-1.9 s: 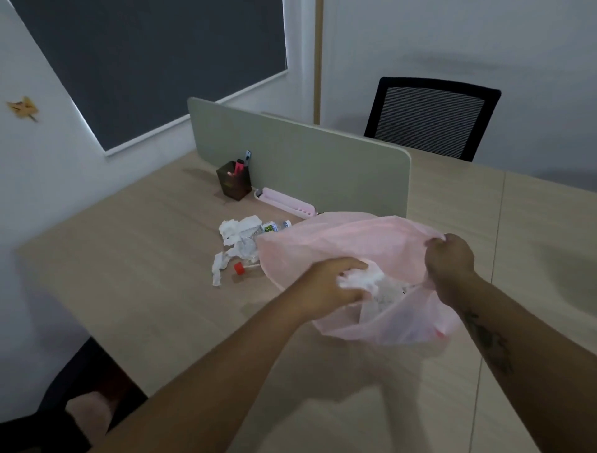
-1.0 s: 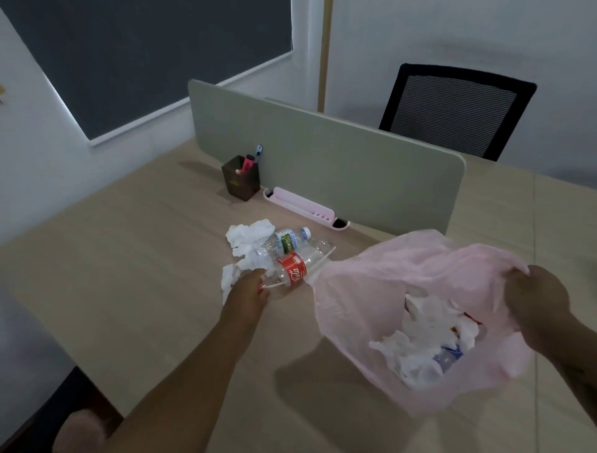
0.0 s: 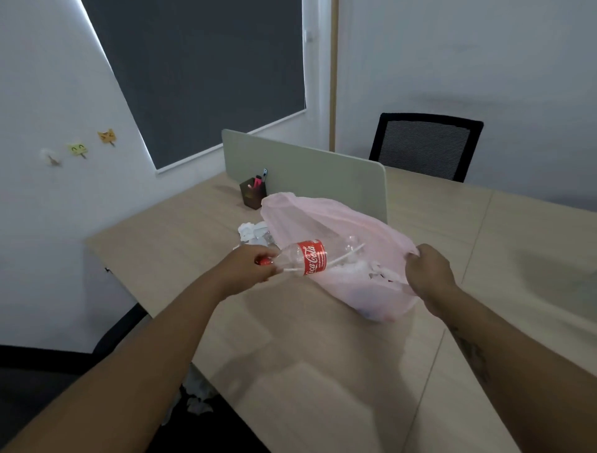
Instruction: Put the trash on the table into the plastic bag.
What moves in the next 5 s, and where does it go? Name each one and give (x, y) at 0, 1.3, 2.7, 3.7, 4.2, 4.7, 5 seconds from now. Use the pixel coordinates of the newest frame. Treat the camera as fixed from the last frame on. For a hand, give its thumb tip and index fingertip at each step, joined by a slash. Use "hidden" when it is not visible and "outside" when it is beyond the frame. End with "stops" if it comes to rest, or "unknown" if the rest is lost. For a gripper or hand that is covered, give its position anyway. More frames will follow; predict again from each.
pink plastic bag: (345, 257) (360, 283) (369, 276) (415, 242) (394, 249) (390, 248) (398, 251)
Coca-Cola bottle: (313, 256) hidden (349, 268) (398, 225) (383, 236) (387, 238) (389, 232)
green-label water bottle: hidden (276, 231) (390, 258) hidden hidden hidden hidden
small white tissue scrap: hidden (342, 249) (342, 249) (342, 249) (342, 249) (330, 224) (382, 238)
left hand: (280, 268)/(282, 257) (274, 245)/(266, 226) (340, 253)/(337, 248) (342, 218)/(340, 221) (323, 255)/(316, 228) (327, 227)/(327, 227) (371, 235)/(377, 228)
right hand: (418, 255)/(410, 262) (409, 231)/(404, 242) (444, 243)/(432, 243) (475, 216)/(474, 216) (422, 237)/(423, 245) (437, 241)/(434, 250) (431, 239)/(427, 248)

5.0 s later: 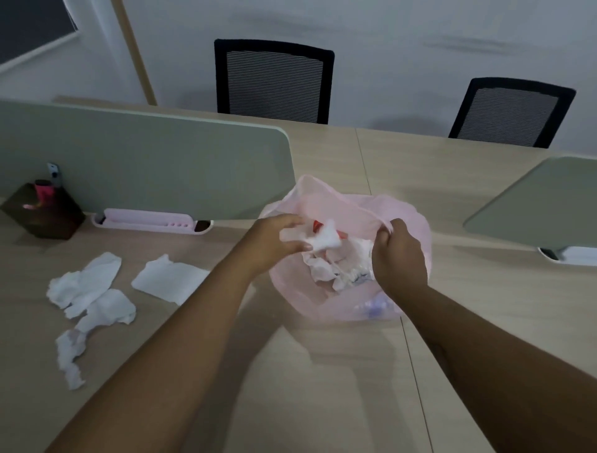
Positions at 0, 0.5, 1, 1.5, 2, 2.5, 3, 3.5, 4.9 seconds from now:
pink plastic bag: (350, 254) (345, 257) (342, 254) (340, 255) (341, 254) (340, 253) (367, 259) (370, 259) outside
Coca-Cola bottle: (332, 234) (317, 240) (321, 237) (306, 242) (308, 242) (327, 239) (406, 267) (400, 268) hidden
flat white tissue: (171, 280) (190, 287) (303, 258) (298, 275) (300, 275) (320, 274) hidden hidden hidden
bunch of torn white tissues: (93, 301) (93, 301) (93, 301) (101, 289) (249, 233) hidden hidden hidden hidden
crumpled cream paper scrap: (280, 241) (280, 241) (280, 241) (280, 241) (280, 241) (280, 241) (280, 241) (303, 257) hidden
left hand: (305, 241)/(306, 227) (185, 286)/(186, 288) (249, 240)/(237, 234) (134, 299)/(112, 301) (244, 230)/(245, 236) (305, 222)/(306, 235) (294, 252)/(282, 233) (297, 261)/(296, 253) (459, 134)/(460, 161)
right hand: (389, 229)/(384, 240) (361, 242)/(356, 250) (364, 242)/(357, 248) (332, 251)/(330, 257) (344, 251)/(340, 258) (421, 239)/(411, 248) (474, 255)/(465, 266) (473, 269)/(461, 280) outside

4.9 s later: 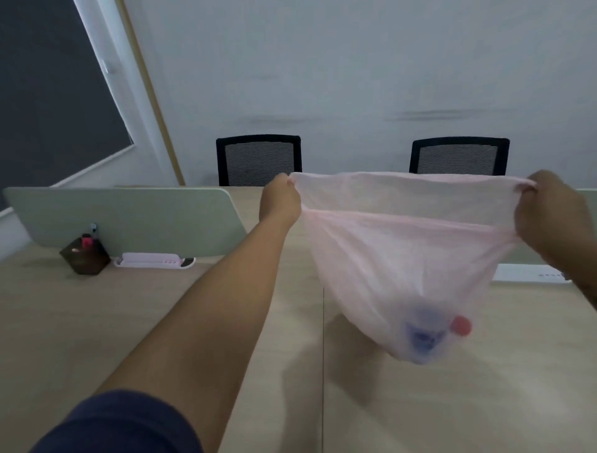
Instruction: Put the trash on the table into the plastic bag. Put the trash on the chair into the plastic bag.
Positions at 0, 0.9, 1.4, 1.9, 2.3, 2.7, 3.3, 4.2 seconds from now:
pink plastic bag: (406, 262) outside (24, 449) (131, 360) (109, 389) outside outside (98, 450)
Coca-Cola bottle: hidden hidden hidden (124, 348) (101, 361) (49, 411) hidden hidden
crumpled cream paper scrap: hidden hidden hidden (84, 388) (54, 398) outside outside hidden
right hand: (531, 189)/(519, 196) (163, 168)/(163, 178) (109, 215)/(113, 218) (96, 246)/(107, 246) (68, 292)/(79, 293) (16, 328)/(27, 329) outside (95, 404)/(89, 400)

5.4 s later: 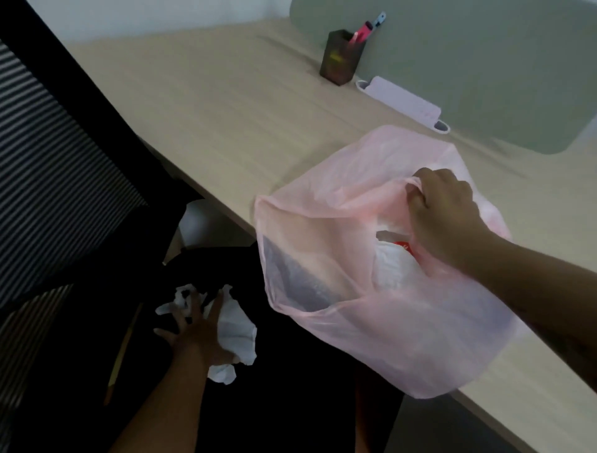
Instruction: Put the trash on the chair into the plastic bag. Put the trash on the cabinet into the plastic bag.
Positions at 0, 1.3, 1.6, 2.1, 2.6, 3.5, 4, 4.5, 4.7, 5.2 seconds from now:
pink plastic bag: (387, 266) (440, 259) (453, 236) (496, 222) outside (592, 209) (581, 205) (570, 231) (570, 250) outside
black mesh office chair: (112, 299) (112, 299) (112, 299) (112, 299) (112, 299) (60, 332) (121, 328) (283, 396) (339, 401) hidden
bunch of crumpled white tissues: (224, 329) (362, 135) (436, 209) (483, 192) (517, 187) (576, 179) (570, 177) (566, 190) (571, 196) hidden
left hand: (245, 350)/(219, 288) (367, 126)/(345, 102) (416, 202)/(390, 170) (275, 182)/(263, 182) outside unknown
right hand: (417, 187)/(412, 187) (534, 117)/(502, 130) outside/(580, 97) outside outside outside outside outside outside outside

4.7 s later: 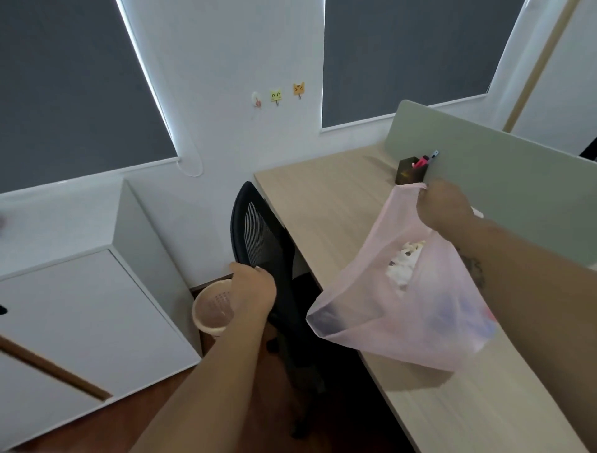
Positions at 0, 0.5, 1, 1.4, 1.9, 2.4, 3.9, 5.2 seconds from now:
pink plastic bag: (409, 294) (398, 259) (419, 203) (260, 124) outside outside outside outside
black mesh office chair: (278, 290) (278, 277) (278, 277) (278, 277) hidden hidden hidden hidden
left hand: (246, 265)/(242, 276) (342, 250)/(296, 219) (281, 145)/(282, 147) (70, 18)/(81, 39) outside outside outside outside
right hand: (428, 190)/(430, 195) (452, 151)/(445, 159) (511, 47)/(484, 65) outside outside outside outside outside

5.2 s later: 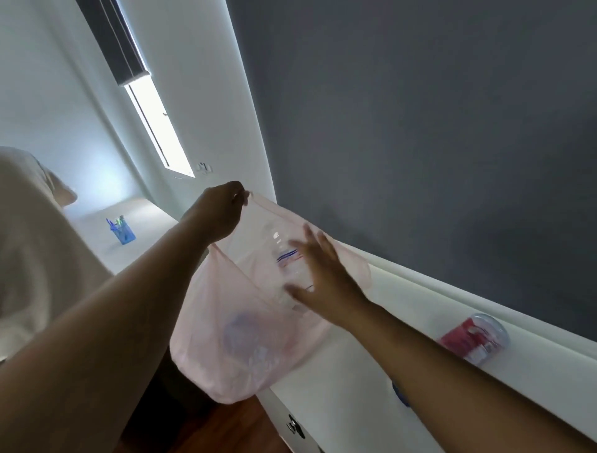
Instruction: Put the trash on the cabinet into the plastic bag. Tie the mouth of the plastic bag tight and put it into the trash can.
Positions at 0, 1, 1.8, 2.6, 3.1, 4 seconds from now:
pink plastic bag: (257, 304) (266, 312) (268, 323) (247, 295) (339, 262) (414, 341)
clear bottle with light blue cap: (291, 262) (294, 284) (295, 294) hidden hidden hidden
pink-label bottle with dark blue cap: (462, 347) (347, 277) (264, 284) (238, 284) (339, 267) hidden
small white tissue scrap: hidden (404, 384) (398, 373) hidden hidden hidden
left hand: (239, 191)/(243, 204) (262, 201)/(263, 213) (272, 225)/(276, 237) (149, 231)/(145, 224) (239, 182)/(241, 187) (419, 146)/(408, 164)
right hand: (285, 285)/(287, 239) (355, 303)/(364, 261) (399, 381)/(394, 380) (355, 228)/(350, 227) (477, 186)/(467, 199) (512, 329)/(543, 294)

